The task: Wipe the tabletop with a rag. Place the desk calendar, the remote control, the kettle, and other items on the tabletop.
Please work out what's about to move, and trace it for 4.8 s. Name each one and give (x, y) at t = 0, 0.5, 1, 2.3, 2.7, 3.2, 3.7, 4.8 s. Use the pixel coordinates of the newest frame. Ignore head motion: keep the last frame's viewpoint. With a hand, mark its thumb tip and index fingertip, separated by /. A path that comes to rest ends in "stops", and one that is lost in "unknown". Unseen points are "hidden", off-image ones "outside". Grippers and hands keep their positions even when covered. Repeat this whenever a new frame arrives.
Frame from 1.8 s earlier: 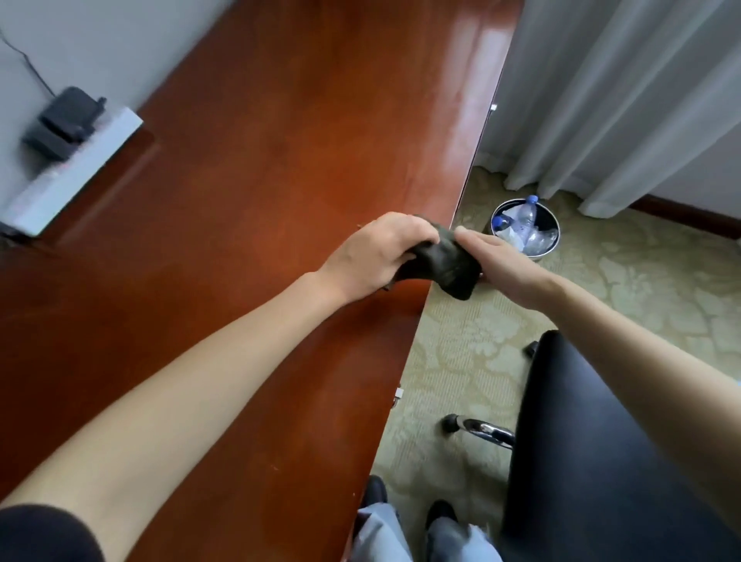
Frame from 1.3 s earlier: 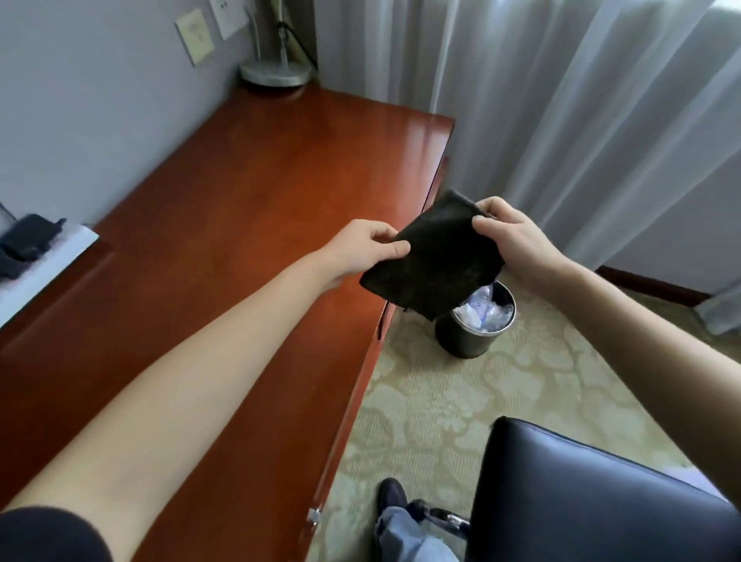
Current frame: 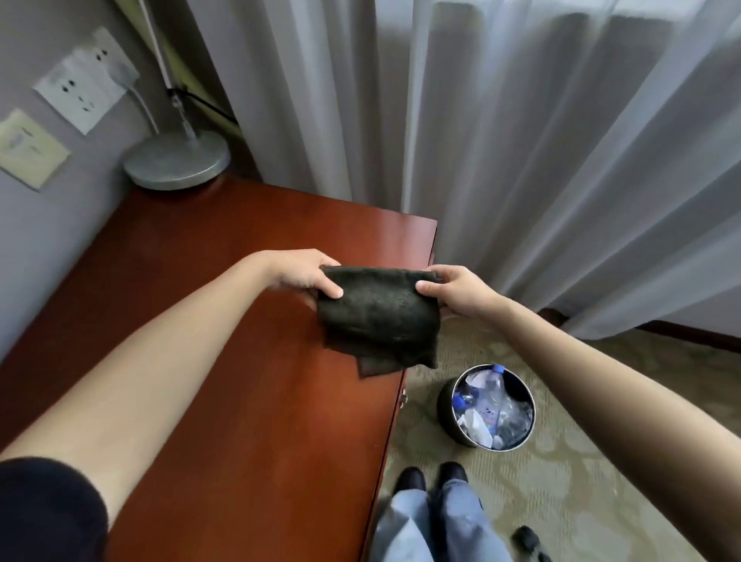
dark green rag: (380, 315) (374, 282) (384, 302) (359, 307) stops
left hand: (338, 298)/(350, 290) (338, 263)/(352, 244) (363, 306)/(377, 277) outside unknown
right hand: (416, 286)/(412, 284) (419, 261)/(408, 248) (413, 313)/(404, 294) outside outside unknown

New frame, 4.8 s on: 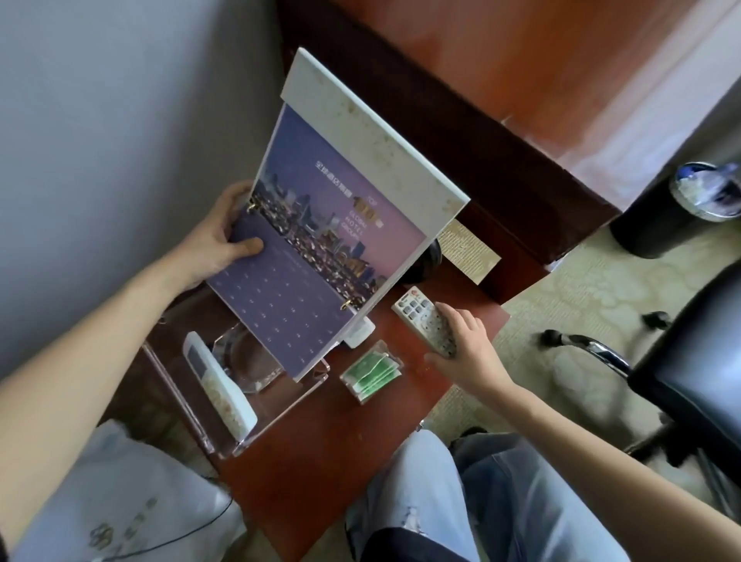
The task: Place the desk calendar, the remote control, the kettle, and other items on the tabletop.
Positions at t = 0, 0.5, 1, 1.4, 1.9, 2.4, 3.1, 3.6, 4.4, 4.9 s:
purple desk calendar: (324, 226) outside outside outside outside outside outside outside outside outside
gray TV remote: (426, 322) (546, 193) outside outside outside outside outside outside outside outside
left hand: (272, 247)/(264, 189) (199, 37)/outside outside outside outside outside outside outside outside outside
right hand: (425, 354)/(438, 298) (527, 252)/(550, 149) (636, 48)/outside outside outside outside outside outside outside outside

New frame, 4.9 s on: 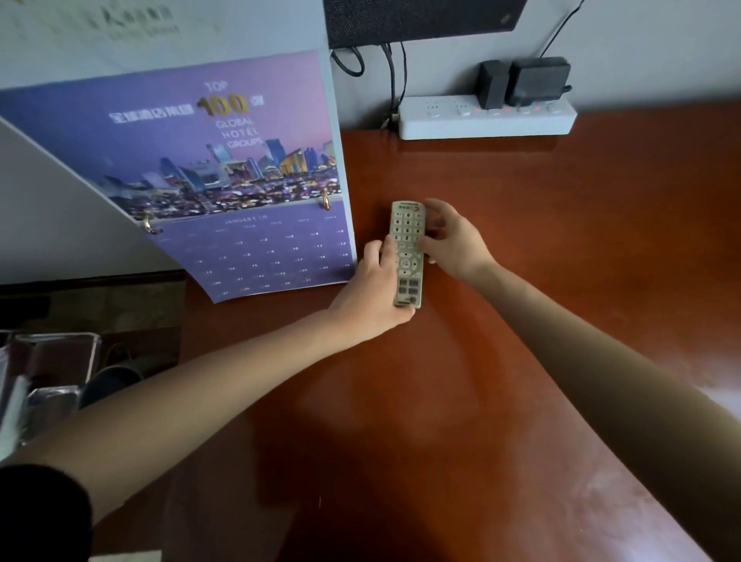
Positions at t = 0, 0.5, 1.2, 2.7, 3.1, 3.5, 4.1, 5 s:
steel kettle with black handle: (116, 380) (116, 380) (116, 380) (122, 427) outside outside outside (651, 198)
clear holder with green tea packets: (87, 499) (87, 499) (87, 499) (62, 525) outside outside (278, 488) (503, 225)
left hand: (418, 305)/(391, 228) (423, 303)/(399, 241) (114, 525)/(156, 475) (50, 535)/(89, 509) outside outside (261, 519)/(330, 476) (501, 252)/(541, 177)
right hand: (419, 238)/(424, 198) (442, 250)/(427, 230) (201, 508)/(197, 470) (111, 490)/(132, 467) outside outside outside (740, 263)/outside

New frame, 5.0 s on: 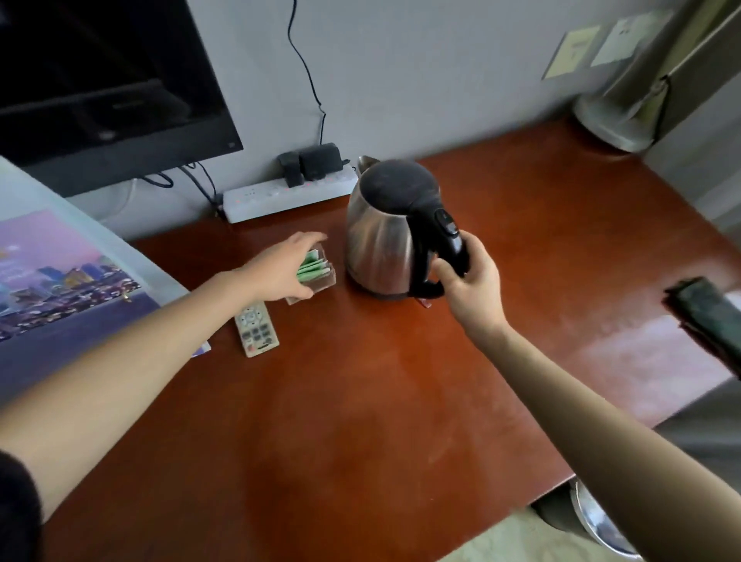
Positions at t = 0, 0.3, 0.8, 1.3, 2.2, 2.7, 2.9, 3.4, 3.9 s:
gray TV remote: (254, 322) (254, 322) (254, 322) (249, 311) (244, 317) (248, 297) (250, 296) (244, 302) (244, 302)
left hand: (314, 294)/(326, 231) (320, 287)/(329, 235) (325, 288)/(318, 236) (270, 339)/(276, 327) (272, 314)/(220, 279) (272, 337)/(247, 282) (273, 338)/(250, 282) (228, 415)/(249, 375) outside
right hand: (438, 262)/(442, 236) (420, 276)/(432, 249) (415, 282)/(432, 256) (423, 268)/(439, 249) (378, 353)/(392, 329) (345, 364)/(343, 330) (346, 365)/(343, 331) (304, 426)/(296, 404) outside

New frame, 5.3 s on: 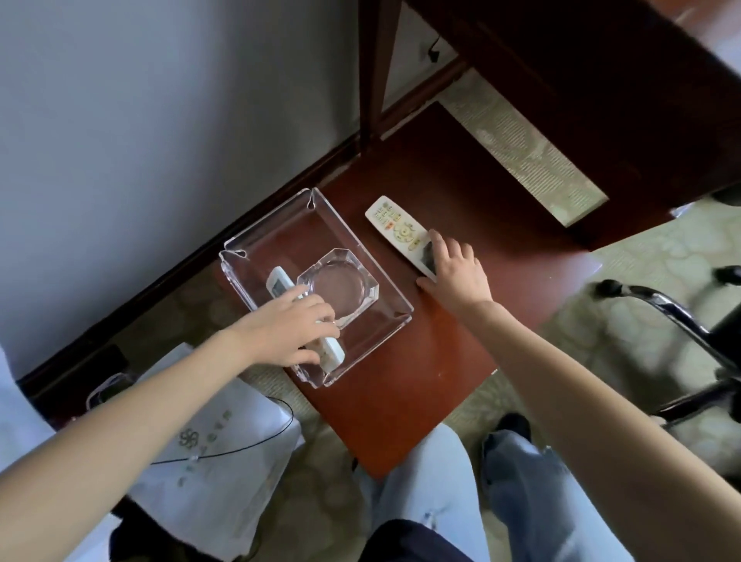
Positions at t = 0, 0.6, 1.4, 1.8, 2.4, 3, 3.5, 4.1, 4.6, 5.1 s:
white air conditioner remote: (304, 319) (381, 295) outside outside outside outside outside outside outside outside
white air conditioner remote: (405, 235) (502, 205) outside outside outside outside outside outside outside outside
left hand: (317, 362)/(333, 338) (370, 316)/(400, 276) outside outside outside outside outside outside outside outside
right hand: (419, 279)/(435, 229) (516, 265)/(543, 214) outside outside outside outside outside outside outside outside

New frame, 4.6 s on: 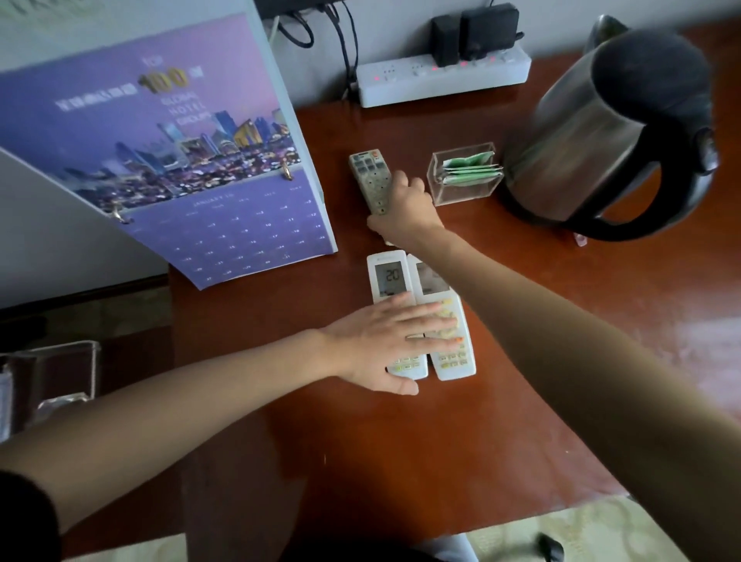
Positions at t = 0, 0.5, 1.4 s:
gray TV remote: (377, 191) (490, 267) (457, 269)
white air conditioner remote: (397, 313) (384, 271) (379, 290)
white air conditioner remote: (443, 315) (429, 271) (421, 285)
left hand: (418, 383)/(459, 336) (440, 335)/(467, 304) (407, 355)/(398, 274)
right hand: (368, 219)/(398, 172) (472, 294)/(508, 256) (454, 292)/(476, 252)

